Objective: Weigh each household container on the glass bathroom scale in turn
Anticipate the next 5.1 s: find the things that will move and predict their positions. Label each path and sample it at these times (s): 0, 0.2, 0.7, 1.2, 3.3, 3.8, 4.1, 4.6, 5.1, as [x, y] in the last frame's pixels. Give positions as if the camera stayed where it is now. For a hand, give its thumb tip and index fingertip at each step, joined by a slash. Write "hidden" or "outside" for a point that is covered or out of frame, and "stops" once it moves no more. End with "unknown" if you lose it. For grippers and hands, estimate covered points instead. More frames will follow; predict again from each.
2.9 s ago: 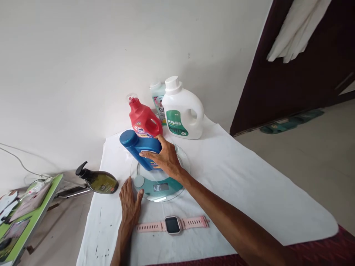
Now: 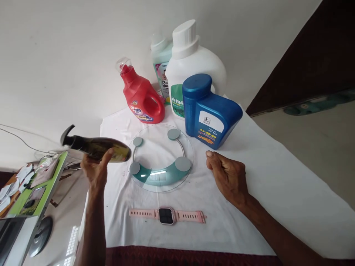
dark olive pump bottle: [103, 149] [134, 141] [149, 135] [149, 136] [106, 113] stops
red detergent bottle: [142, 98] [142, 98] [142, 98] [142, 98] [142, 98] [142, 98] [138, 96] [132, 93] [123, 89]
left hand: [116, 146]/[107, 146] [144, 143]/[132, 139] [160, 140]/[147, 133] [118, 152]/[117, 144] [109, 112]/[105, 113] [154, 107]/[153, 110] unknown
right hand: [209, 151]/[215, 171] [208, 151]/[216, 170] [176, 194]/[197, 204] [165, 214]/[177, 219] unknown

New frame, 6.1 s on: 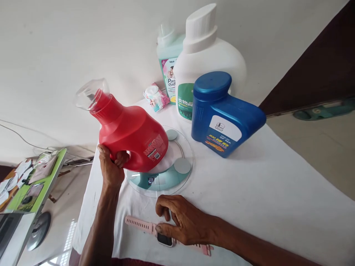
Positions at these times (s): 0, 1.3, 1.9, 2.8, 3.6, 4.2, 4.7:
red detergent bottle: [132, 135] [137, 126] [140, 134] [91, 124] [96, 121] stops
pink wet wipes pack: [157, 97] [157, 97] [157, 97] [157, 97] [157, 97] [154, 97] [147, 100]
left hand: [98, 143]/[117, 161] [101, 165]/[116, 166] [118, 144]/[121, 158] [76, 123]/[81, 136] [152, 99]/[138, 93] [158, 102]/[147, 90] [147, 106]/[137, 98]
right hand: [160, 234]/[163, 219] [155, 228]/[165, 224] [157, 225]/[165, 224] [160, 223]/[166, 220] [160, 227]/[167, 222] [163, 222]/[169, 219] [161, 222]/[167, 221]

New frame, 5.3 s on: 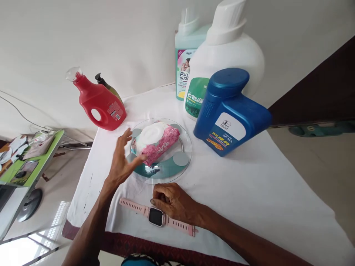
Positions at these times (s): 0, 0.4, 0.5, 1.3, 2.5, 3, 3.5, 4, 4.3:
blue motor oil bottle: [229, 115] [229, 115] [229, 115] [229, 115] [229, 115] [229, 115] [228, 108] [144, 130] [144, 130]
pink wet wipes pack: [157, 142] [157, 142] [157, 142] [157, 139] [114, 134] [125, 132] stops
left hand: [144, 153]/[132, 131] [103, 153]/[111, 159] [103, 153]/[111, 158] [159, 154]/[141, 127] [118, 136]/[101, 128] [252, 90]/[220, 82] [254, 60]/[218, 69] [136, 100]/[125, 106] [138, 103]/[123, 101]

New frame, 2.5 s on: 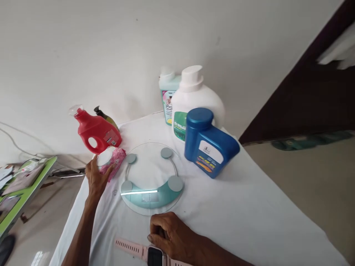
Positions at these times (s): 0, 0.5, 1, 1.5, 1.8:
blue motor oil bottle: [208, 145] [208, 145] [205, 139] [139, 158] [139, 158]
pink wet wipes pack: [110, 161] [121, 163] stops
left hand: [114, 163]/[97, 154] [218, 128]/[196, 119] [213, 109]/[192, 112] [131, 134]/[122, 138] [133, 137]/[120, 134]

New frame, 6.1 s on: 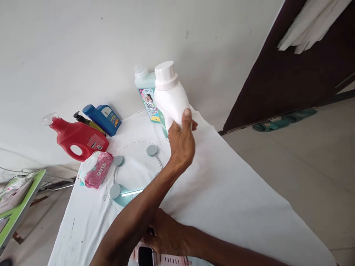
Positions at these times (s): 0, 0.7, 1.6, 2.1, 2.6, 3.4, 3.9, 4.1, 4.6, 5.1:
white jug with green label: [173, 103] [128, 97] [114, 150] [113, 148] [113, 148] [103, 111] [114, 114] stops
mint green detergent jug: [148, 95] [148, 95] [148, 95] [148, 95] [148, 95] [148, 95] [148, 95] [148, 95] [148, 95] [161, 96]
left hand: [184, 107]/[192, 125] [100, 88]/[115, 129] [88, 166]/[101, 185] [83, 194]/[93, 211] [73, 194]/[91, 188] [81, 109]/[88, 132] [96, 106]/[101, 120] [89, 112]/[99, 123] [178, 101]/[169, 96] [169, 83]/[172, 100]
right hand: [146, 241]/[151, 234] [141, 241]/[146, 240] [138, 237]/[147, 239] [139, 236]/[147, 238] [139, 238]/[147, 239] [142, 240]/[148, 238] [140, 243]/[148, 235] stops

